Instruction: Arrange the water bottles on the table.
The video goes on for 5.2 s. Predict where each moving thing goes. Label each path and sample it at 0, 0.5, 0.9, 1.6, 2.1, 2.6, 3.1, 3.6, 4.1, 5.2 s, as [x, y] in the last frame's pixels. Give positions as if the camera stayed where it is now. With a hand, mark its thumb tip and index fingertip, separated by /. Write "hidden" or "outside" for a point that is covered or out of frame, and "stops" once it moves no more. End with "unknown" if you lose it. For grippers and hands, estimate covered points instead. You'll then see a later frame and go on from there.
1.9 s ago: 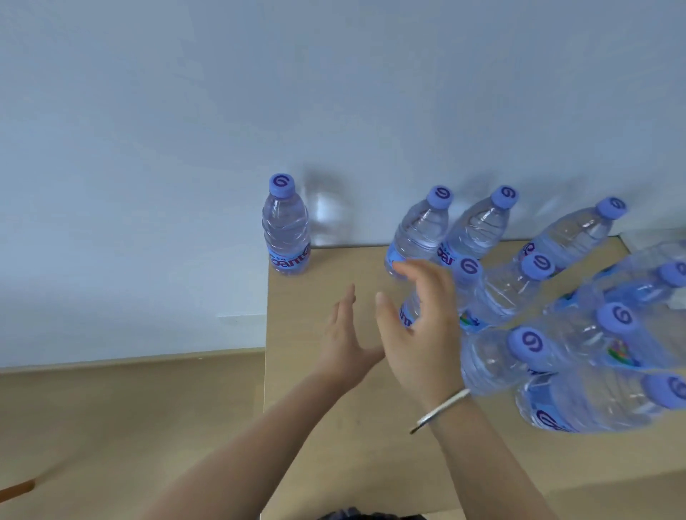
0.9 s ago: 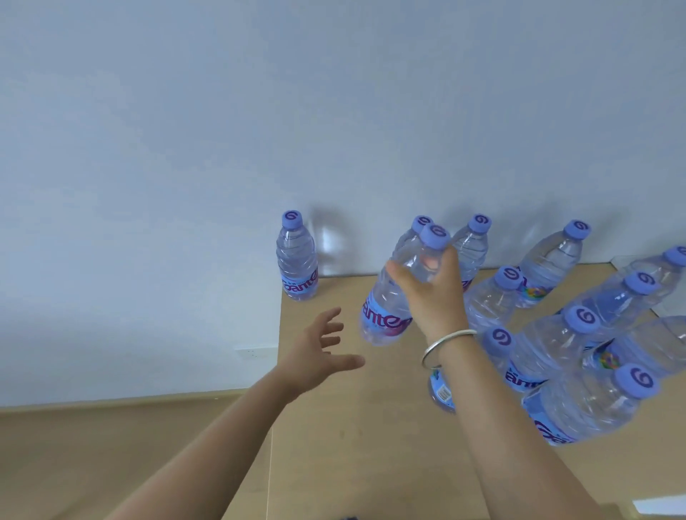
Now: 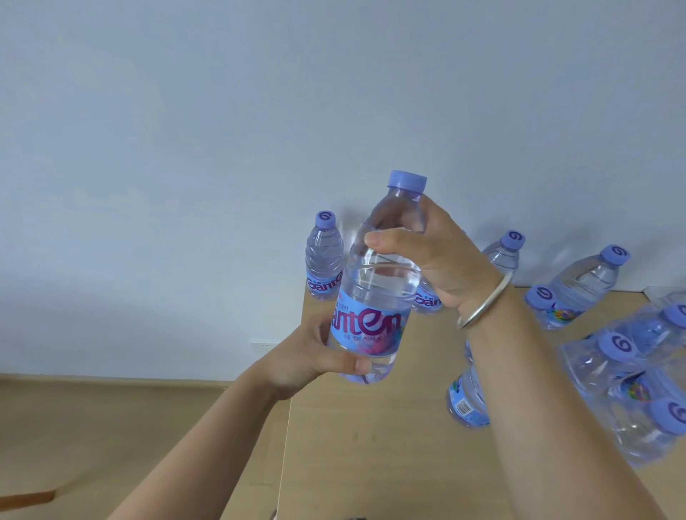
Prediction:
clear water bottle with blue cap: [382, 279] [378, 298] [361, 290] [327, 289] [321, 287] stops
clear water bottle with blue cap: [469, 397] [469, 397] [469, 397] [469, 397] [469, 397] [469, 397] [469, 397] [469, 397] [517, 380] [604, 316]
left hand: [378, 366]/[385, 337] [362, 387]/[389, 360] [354, 371]/[359, 340] [345, 336]/[325, 314] [335, 328]/[321, 310] [331, 323]/[318, 306] [321, 342]/[298, 319] [429, 404]/[418, 370] [455, 428]/[436, 385] [541, 424]/[512, 357]
right hand: [365, 237]/[364, 228] [376, 256]/[359, 239] [337, 250]/[349, 231] [300, 275]/[325, 257] [297, 276]/[323, 263] [295, 279]/[325, 260] [307, 291]/[336, 263] [510, 299]/[521, 285] [479, 362]/[504, 345] [577, 235]/[531, 198]

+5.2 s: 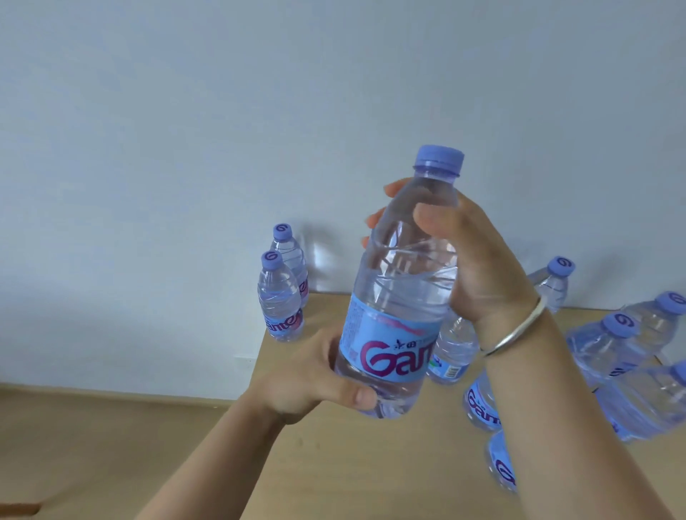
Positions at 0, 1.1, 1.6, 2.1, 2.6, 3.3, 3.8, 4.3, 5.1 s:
clear water bottle with blue cap: [402, 287] [318, 308] [266, 333] [258, 342] [257, 339] [264, 329] stops
clear water bottle with blue cap: [391, 281] [391, 281] [391, 281] [391, 281] [391, 281] [391, 281] [391, 281] [391, 282] [352, 284]
left hand: [395, 404]/[406, 350] [345, 398]/[324, 345] [281, 406]/[266, 367] [276, 401]/[263, 372] [281, 377]/[260, 357] [289, 369]/[269, 352] [287, 388]/[249, 357] [331, 405]/[316, 366] [357, 368]/[323, 306]
right hand: [404, 222]/[383, 194] [298, 290]/[306, 244] [237, 332]/[263, 290] [244, 348]/[263, 321] [244, 355]/[251, 316] [251, 344]/[273, 308] [289, 335]/[298, 301] [376, 272]/[398, 259] [333, 264]/[366, 254]

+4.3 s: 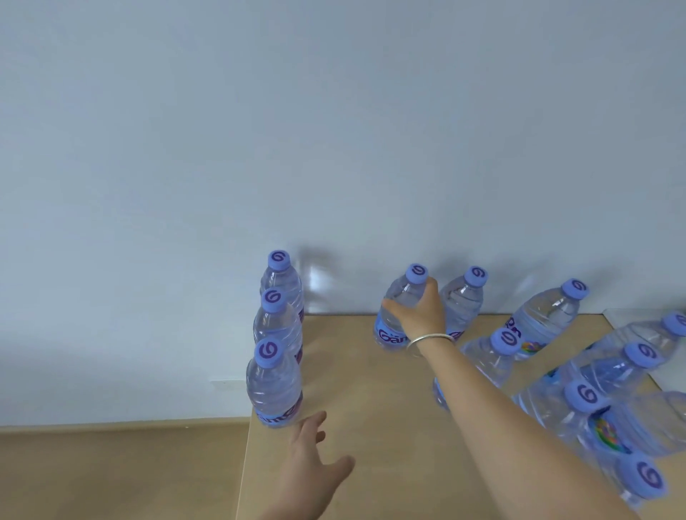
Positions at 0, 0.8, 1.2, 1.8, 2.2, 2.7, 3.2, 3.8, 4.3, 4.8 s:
clear water bottle with blue cap: [401, 309] [390, 343] [388, 344] [381, 358] [357, 361] [309, 417] [274, 458] [271, 461] [268, 446] [272, 448]
left hand: [350, 458]/[325, 410] [387, 428]/[338, 351] [385, 449]/[365, 387] [359, 477]/[368, 430] [348, 481]/[339, 395] outside/[306, 443] outside/[268, 467] [288, 506]/[261, 461] [287, 479]/[256, 439] [289, 497]/[243, 448]
right hand: [385, 299]/[408, 283] [370, 326]/[401, 305] [383, 332]/[387, 301] [394, 328]/[380, 290] [352, 336]/[362, 300] [286, 433]/[306, 366] [263, 484]/[262, 420] [264, 490]/[255, 426] [259, 470]/[240, 420] [296, 468]/[307, 384]

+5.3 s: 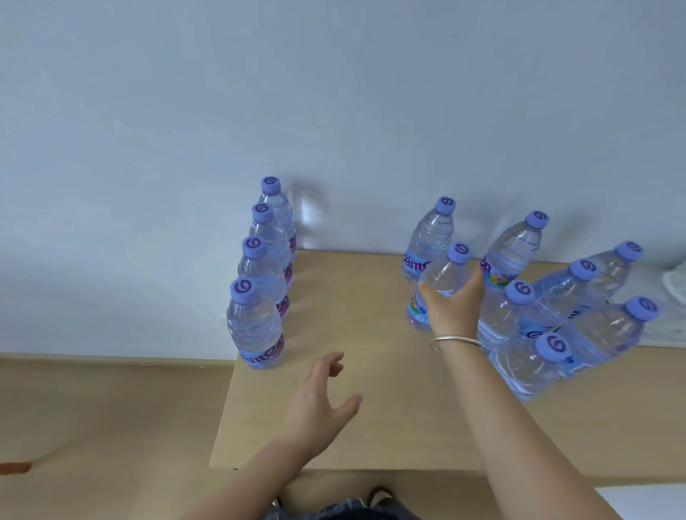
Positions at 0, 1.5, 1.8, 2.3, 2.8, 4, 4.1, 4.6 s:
clear water bottle with blue cap: [437, 285] [444, 245] [457, 241] [438, 231] [445, 248] [356, 220] [352, 224] [335, 245]
left hand: [358, 397]/[344, 355] [535, 377]/[459, 311] [534, 371]/[488, 316] [522, 342]/[448, 279] [542, 365]/[467, 305] [384, 283]/[346, 260] [378, 282]/[342, 262] [351, 277]/[319, 265]
right hand: [421, 280]/[462, 265] [626, 199]/[479, 175] [544, 198]/[515, 170] [487, 206]/[480, 165] [509, 192]/[463, 156] [342, 191]/[350, 160] [335, 194]/[344, 169] [324, 229]/[335, 208]

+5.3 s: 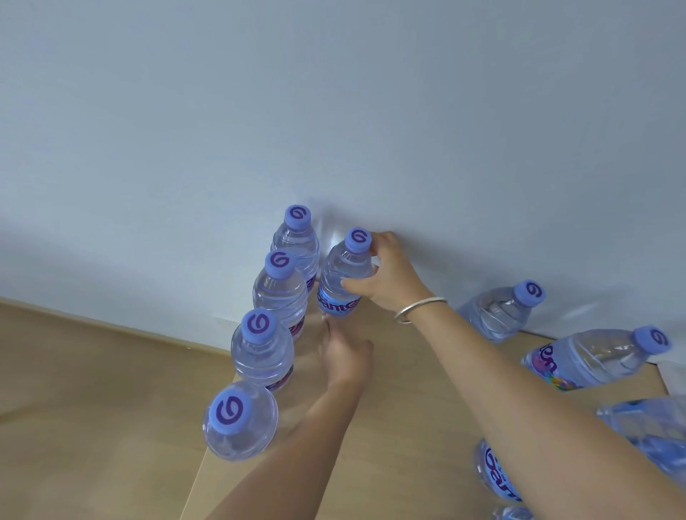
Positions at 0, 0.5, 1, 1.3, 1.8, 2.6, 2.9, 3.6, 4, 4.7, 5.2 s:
clear water bottle with blue cap: [496, 313] [496, 313] [496, 313] [484, 317] [477, 317] [540, 347] [553, 407] [426, 417] [382, 395] [341, 353] [336, 332]
left hand: [365, 342]/[329, 308] [359, 327]/[320, 304] [359, 340]/[328, 319] [386, 365]/[359, 329] [393, 405]/[367, 351] outside/[485, 438] outside/[491, 490] outside/[396, 464] [390, 491]/[372, 432] [373, 433]/[321, 370] [365, 404]/[325, 349]
right hand: [342, 279]/[346, 250] [344, 272]/[353, 234] [424, 266]/[440, 240] [480, 302]/[529, 294] [475, 301]/[509, 293] outside/[608, 276] outside/[669, 390] [430, 455]/[450, 372] [369, 413]/[396, 364] [321, 360]/[334, 316] [318, 341]/[331, 298]

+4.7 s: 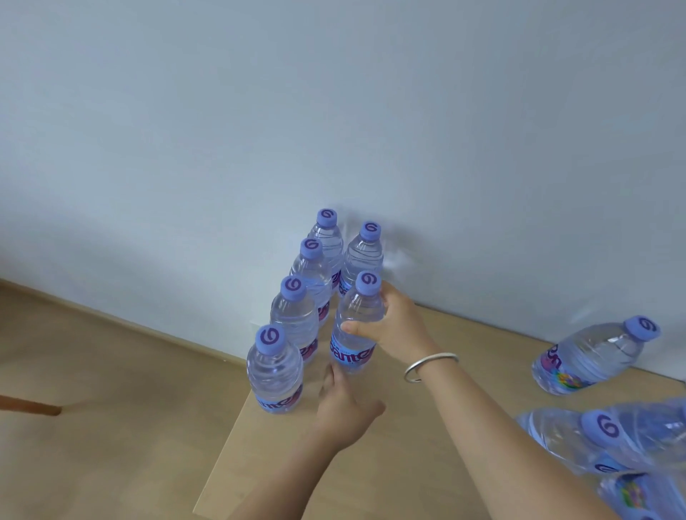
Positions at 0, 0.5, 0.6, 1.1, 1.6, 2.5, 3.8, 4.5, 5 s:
clear water bottle with blue cap: [357, 324] [353, 307] [353, 305] [352, 295] stops
clear water bottle with blue cap: [563, 437] [563, 437] [563, 437] [563, 437] [563, 437] [548, 446] [466, 346] [372, 362] [346, 357]
left hand: [383, 401]/[341, 348] [378, 377]/[345, 333] [379, 374]/[346, 332] [380, 354]/[342, 325] [419, 420]/[387, 359] [462, 473]/[448, 403] [462, 460]/[421, 370] [377, 448]/[368, 397] [355, 436]/[315, 382]
right hand: [340, 323]/[352, 289] [339, 314]/[350, 275] [338, 313]/[350, 273] [337, 301]/[349, 264] [398, 321]/[425, 279] [547, 443]/[554, 428] [468, 327]/[485, 280] [355, 363]/[362, 299] [323, 352]/[343, 309]

